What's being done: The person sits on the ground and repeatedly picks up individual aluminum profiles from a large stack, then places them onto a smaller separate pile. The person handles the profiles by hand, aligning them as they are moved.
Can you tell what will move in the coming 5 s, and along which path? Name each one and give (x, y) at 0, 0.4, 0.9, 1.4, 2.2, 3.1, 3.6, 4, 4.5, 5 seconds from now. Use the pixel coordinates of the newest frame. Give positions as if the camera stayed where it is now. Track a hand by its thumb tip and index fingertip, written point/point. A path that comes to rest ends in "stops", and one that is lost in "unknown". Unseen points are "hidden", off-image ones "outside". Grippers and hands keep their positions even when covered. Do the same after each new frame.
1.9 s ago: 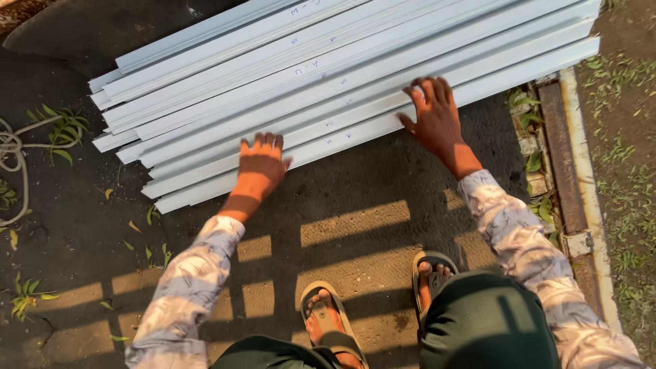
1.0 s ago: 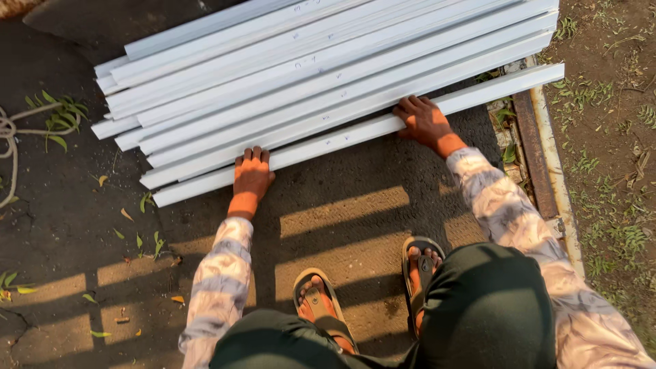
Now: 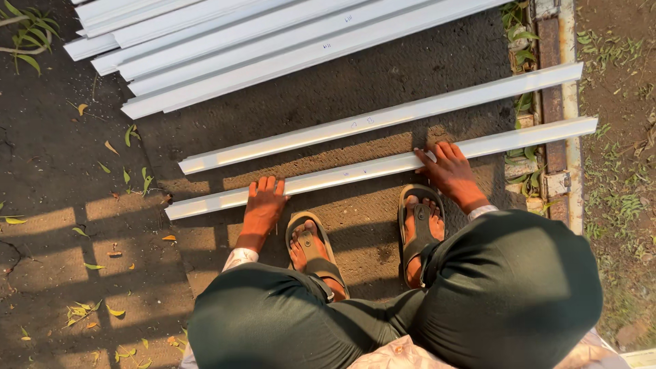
white aluminum profile: (381, 167) (386, 181) (387, 177) (380, 183) stops
white aluminum profile: (381, 119) (381, 119) (381, 119) (382, 121) (382, 171) stops
white aluminum profile: (338, 44) (338, 44) (338, 44) (338, 44) (338, 44) (355, 46) (360, 127) (367, 154) stops
white aluminum profile: hidden hidden hidden hidden hidden (373, 54) (351, 60) (351, 60) (364, 55) (388, 131)
left hand: (288, 199)/(282, 177) (291, 207)/(283, 189) (321, 207)/(320, 186) (281, 162)/(270, 142) (292, 202)/(289, 185) (259, 87)/(249, 66) (276, 161)/(274, 145) (275, 194)/(274, 177) (264, 109)/(253, 79) (269, 164)/(266, 148)
right hand: (420, 173)/(417, 149) (426, 172)/(425, 152) (438, 168)/(447, 147) (441, 121)/(440, 96) (457, 167)/(459, 153) (416, 51)/(414, 20) (438, 131)/(436, 110) (431, 155)/(431, 138) (410, 63)/(411, 30) (432, 128)/(429, 110)

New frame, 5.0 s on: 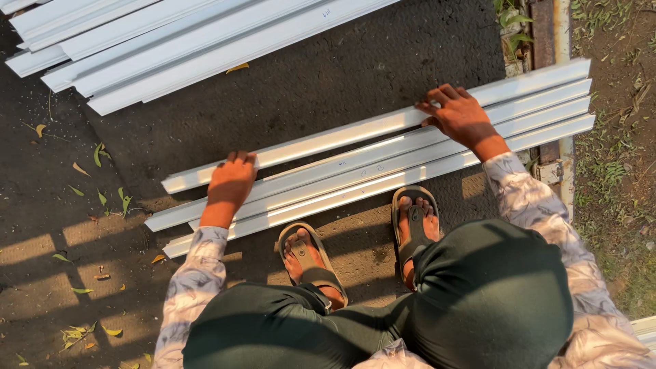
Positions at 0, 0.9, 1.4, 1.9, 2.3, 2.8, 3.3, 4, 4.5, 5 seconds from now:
white aluminum profile: (323, 13) (345, 4) (337, 45) (338, 44) (335, 46) (321, 47) (337, 46) (314, 62) (368, 105) (348, 125)
white aluminum profile: hidden (371, 2) (369, 45) (362, 48) (359, 49) (346, 52) (357, 50) stops
left hand: (255, 170)/(250, 153) (263, 176)/(258, 165) (334, 216)/(334, 111) outside unknown
right hand: (423, 121)/(419, 102) (373, 35)/outside (376, 62)/(382, 15) (371, 59)/(381, 12) (378, 52)/(383, 12) (380, 54)/(384, 15) (379, 56)/(381, 22) (387, 57)/(385, 31) (410, 108)/(406, 86) (400, 114)/(398, 99)

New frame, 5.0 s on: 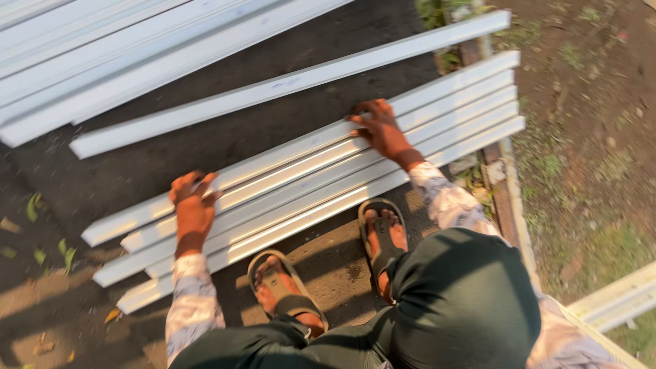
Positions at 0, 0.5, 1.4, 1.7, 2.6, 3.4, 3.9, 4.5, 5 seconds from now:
white aluminum profile: (295, 82) (295, 82) (301, 129) (313, 126) (309, 119) stops
white aluminum profile: hidden hidden (264, 24) (264, 24) (279, 24) (291, 110) (283, 105) stops
white aluminum profile: hidden hidden hidden hidden hidden (296, 26) (301, 41) (290, 97) (300, 92)
left hand: (220, 194)/(217, 176) (204, 203)/(204, 187) (197, 182)/(189, 163) (216, 178)/(208, 162) (179, 98)/(161, 68) (206, 174)/(196, 158) (195, 110)/(166, 83) (187, 156)/(170, 144) (181, 143)/(170, 146)
right hand: (355, 132)/(350, 118) (338, 135)/(336, 125) (340, 123)/(332, 108) (352, 119)/(347, 105) (329, 19)/outside (347, 105)/(339, 96) (316, 52)/(313, 17) (321, 99)/(311, 83) (294, 25)/outside

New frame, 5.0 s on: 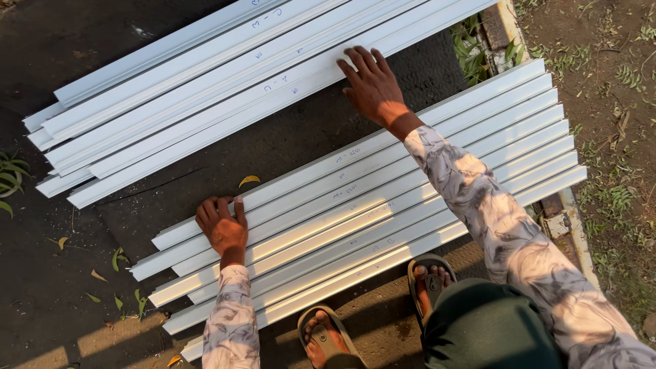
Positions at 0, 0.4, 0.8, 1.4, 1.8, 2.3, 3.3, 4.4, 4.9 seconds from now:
white aluminum profile: (292, 92) (297, 101) (300, 117) (314, 123) (307, 120) (309, 157) (321, 150) stops
white aluminum profile: (297, 73) (302, 83) (306, 98) (311, 105) (301, 104) (301, 104) (316, 128) (320, 132) (320, 132)
left hand: (240, 198)/(230, 201) (241, 197)/(230, 197) (240, 197)/(221, 188) (236, 165)/(219, 145) (226, 157)/(207, 140) (242, 195)/(235, 178) (245, 169)/(239, 152) (252, 168)/(229, 146) (248, 164)/(218, 147)
right hand: (343, 92)/(338, 62) (341, 91)/(335, 59) (334, 120)/(334, 87) (347, 122)/(347, 114) (357, 112)/(358, 105) (378, 130)/(377, 123) (372, 109)/(357, 95) (321, 110)/(307, 95) (330, 112)/(313, 101)

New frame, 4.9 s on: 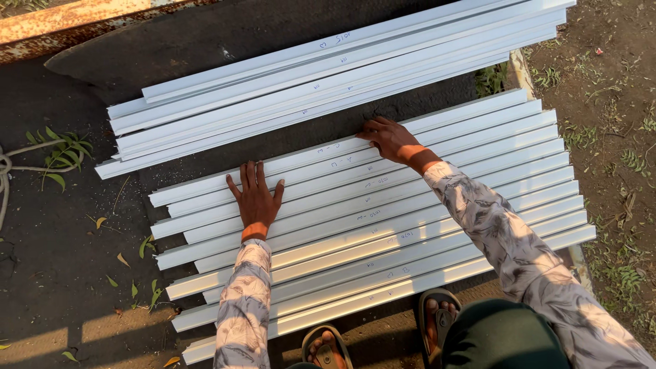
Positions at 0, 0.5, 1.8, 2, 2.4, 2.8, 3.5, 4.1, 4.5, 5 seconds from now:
white aluminum profile: (395, 291) (395, 291) (395, 291) (395, 291) (395, 291) (395, 291) (395, 291) (395, 291) (382, 307) (383, 303)
white aluminum profile: hidden hidden (350, 109) (349, 115) (345, 120) (343, 120) (342, 114) (382, 217) (382, 297) (381, 295)
left hand: (282, 180)/(259, 162) (282, 181)/(261, 164) (278, 180)/(258, 158) (278, 180)/(258, 159) (278, 179)/(259, 158) (291, 202)/(268, 180) (269, 155)/(252, 128) (282, 252)/(274, 239) (309, 343)/(305, 320) (318, 335)/(313, 312)
right hand: (364, 144)/(351, 133) (370, 57)/(369, 52) (368, 118)/(368, 109) (365, 117)/(363, 102) (361, 116)/(356, 102) (377, 204)/(385, 170) (372, 116)/(379, 92) (430, 207)/(429, 196) (431, 296)/(424, 272) (434, 299)/(426, 278)

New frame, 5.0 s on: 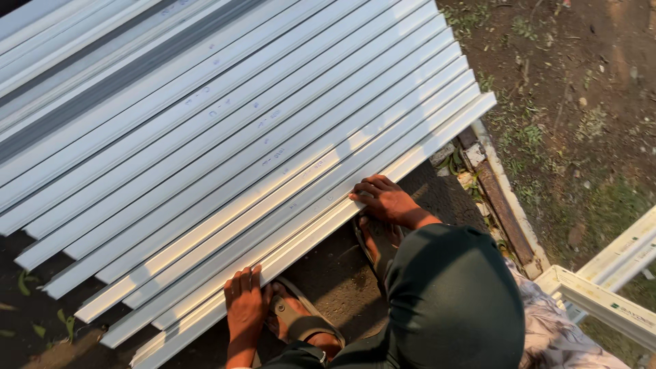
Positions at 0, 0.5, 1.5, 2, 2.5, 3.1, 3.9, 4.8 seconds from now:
white aluminum profile: (320, 233) (342, 210) (335, 212) (67, 217) (25, 225) outside stops
white aluminum profile: (322, 225) (341, 199) (338, 198) (83, 194) (57, 200) outside stops
left hand: (270, 285)/(257, 267) (281, 263)/(273, 243) (256, 270)/(248, 255) (18, 263)/outside (102, 207)/(90, 204) (138, 177)/(96, 166) (288, 244)/(264, 224) (262, 246)/(246, 234)
right hand: (365, 211)/(351, 195) (475, 82)/(472, 83) unknown

